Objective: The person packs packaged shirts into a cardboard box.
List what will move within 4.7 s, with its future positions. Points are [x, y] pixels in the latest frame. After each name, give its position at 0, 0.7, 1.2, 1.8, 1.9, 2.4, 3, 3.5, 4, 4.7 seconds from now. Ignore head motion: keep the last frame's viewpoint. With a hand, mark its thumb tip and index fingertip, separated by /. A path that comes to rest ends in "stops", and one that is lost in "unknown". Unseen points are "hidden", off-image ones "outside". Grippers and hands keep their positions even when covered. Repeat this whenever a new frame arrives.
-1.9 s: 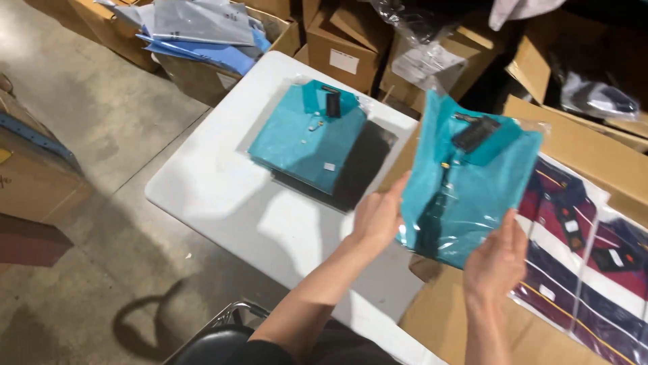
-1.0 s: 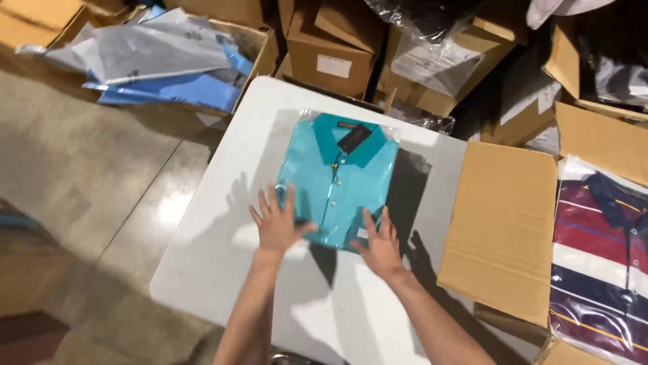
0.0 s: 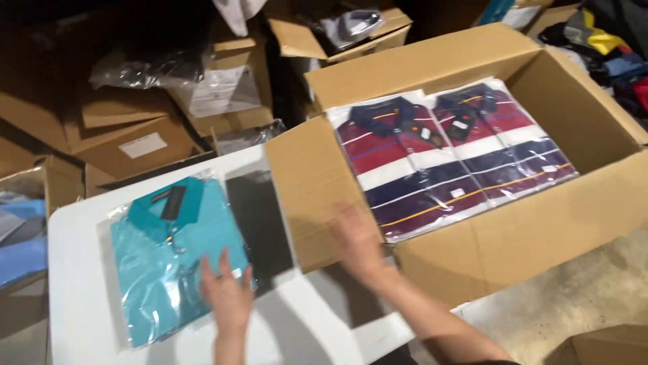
teal polo shirt in plastic bag: [177, 255] [159, 257] [159, 257] [159, 257] [159, 257] [159, 257] [159, 257] hidden hidden hidden
bagged maroon, white and navy striped polo: [402, 167] [395, 165] [415, 158] [432, 161] [423, 157] [321, 188] [199, 234] [198, 245] [183, 255] [164, 260]
bagged maroon, white and navy striped polo: hidden hidden [387, 174] [387, 174] [387, 174] [387, 174] [387, 174] [387, 174] [387, 174] [409, 174]
left hand: [248, 268]/[224, 250] [408, 225]/[391, 210] [428, 209]/[386, 197] [413, 213]/[411, 187] [400, 225]/[403, 198] [276, 259]/[273, 254] [129, 303]/[125, 301] [133, 309]/[117, 310] [204, 302]/[210, 267] [271, 275]/[256, 260]
right hand: [335, 226]/[332, 209] [434, 191]/[467, 171] [482, 168]/[488, 148] [495, 172]/[484, 160] [493, 171]/[481, 158] [382, 199]/[374, 187] [247, 251]/[240, 236] [230, 307]/[213, 289] [246, 288]/[229, 271] [434, 199]/[464, 177]

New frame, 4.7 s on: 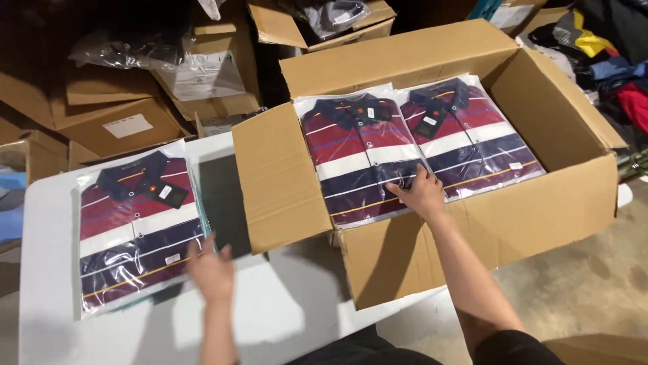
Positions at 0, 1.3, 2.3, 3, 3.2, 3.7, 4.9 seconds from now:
bagged maroon, white and navy striped polo: [364, 159] [386, 157] [379, 139] [234, 189] [187, 206] [174, 222] [148, 234]
left hand: [225, 248]/[212, 233] [373, 187]/[334, 182] [347, 197]/[342, 176] [172, 240]/[167, 237] [116, 251]/[112, 249] [103, 270]/[97, 271] [182, 248]/[172, 247]
right hand: [387, 185]/[422, 166] [444, 176]/[443, 163] [436, 159]/[434, 146] [278, 205]/[272, 189] [225, 216]/[220, 202] [216, 255]/[215, 226] [319, 197]/[320, 179]

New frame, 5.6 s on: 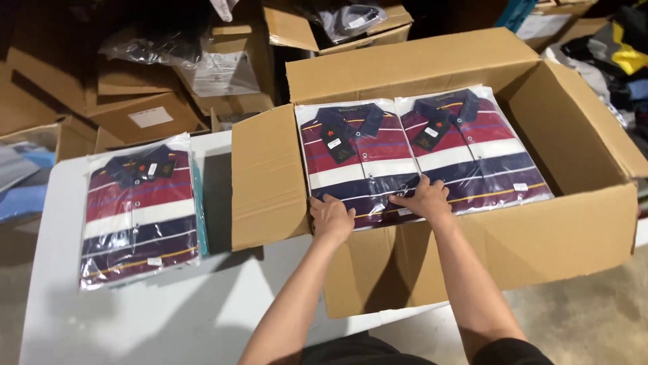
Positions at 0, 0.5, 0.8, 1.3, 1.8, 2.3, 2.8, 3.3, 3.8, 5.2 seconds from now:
bagged maroon, white and navy striped polo: [359, 164] [368, 165] [378, 165] [360, 158] [269, 169] [166, 185] [125, 199] [147, 210] [147, 211] [131, 214]
bagged maroon, white and navy striped polo: hidden hidden hidden hidden [380, 164] [380, 164] [380, 164] [380, 164] [380, 164] [353, 167]
left hand: [354, 212]/[322, 197] [343, 195]/[317, 184] [355, 193]/[340, 155] [333, 200]/[331, 172] [240, 218]/[241, 184] [127, 231]/[131, 206] [71, 241]/[69, 220] [100, 250]/[89, 236] [139, 228]/[130, 217] [346, 202]/[313, 200]
right hand: [388, 200]/[424, 178] [411, 193]/[423, 176] [425, 179]/[417, 165] [409, 184]/[400, 160] [322, 197]/[312, 175] [211, 208]/[200, 191] [159, 221]/[158, 201] [148, 249]/[148, 216] [137, 243]/[144, 221] [385, 201]/[421, 188]

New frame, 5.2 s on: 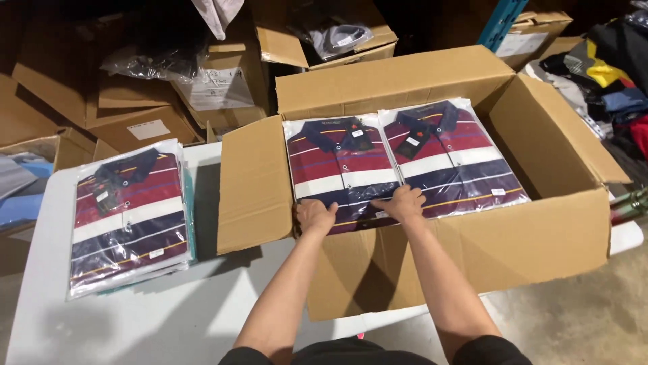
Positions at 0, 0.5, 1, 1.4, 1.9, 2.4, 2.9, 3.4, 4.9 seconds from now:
bagged maroon, white and navy striped polo: [342, 172] [344, 170] [345, 172] [354, 168] [334, 170] [233, 186] [110, 210] [119, 220] [130, 223]
bagged maroon polo with thin red and black stripes: hidden hidden hidden hidden hidden [361, 177] [361, 177] [361, 177] [346, 179]
left hand: [334, 205]/[302, 203] [319, 189]/[289, 176] [318, 188]/[299, 168] [320, 192]/[326, 166] [293, 204]/[286, 183] [192, 228]/[186, 207] [71, 243]/[66, 233] [85, 252]/[73, 246] [340, 217]/[304, 208]
right hand: [371, 203]/[406, 192] [375, 201]/[404, 192] [396, 179]/[396, 177] [398, 177]/[394, 172] [378, 169]/[373, 161] [281, 186]/[275, 178] [174, 209]/[169, 200] [184, 237]/[179, 222] [368, 213]/[404, 191]

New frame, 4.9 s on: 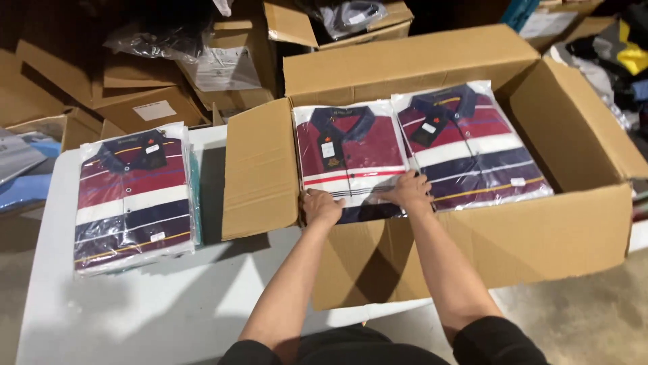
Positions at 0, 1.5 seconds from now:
bagged maroon polo with thin red and black stripes: [351, 162] [361, 134]
left hand: [344, 200]/[307, 190] [327, 188]/[326, 168]
right hand: [372, 197]/[410, 175] [392, 158]/[391, 145]

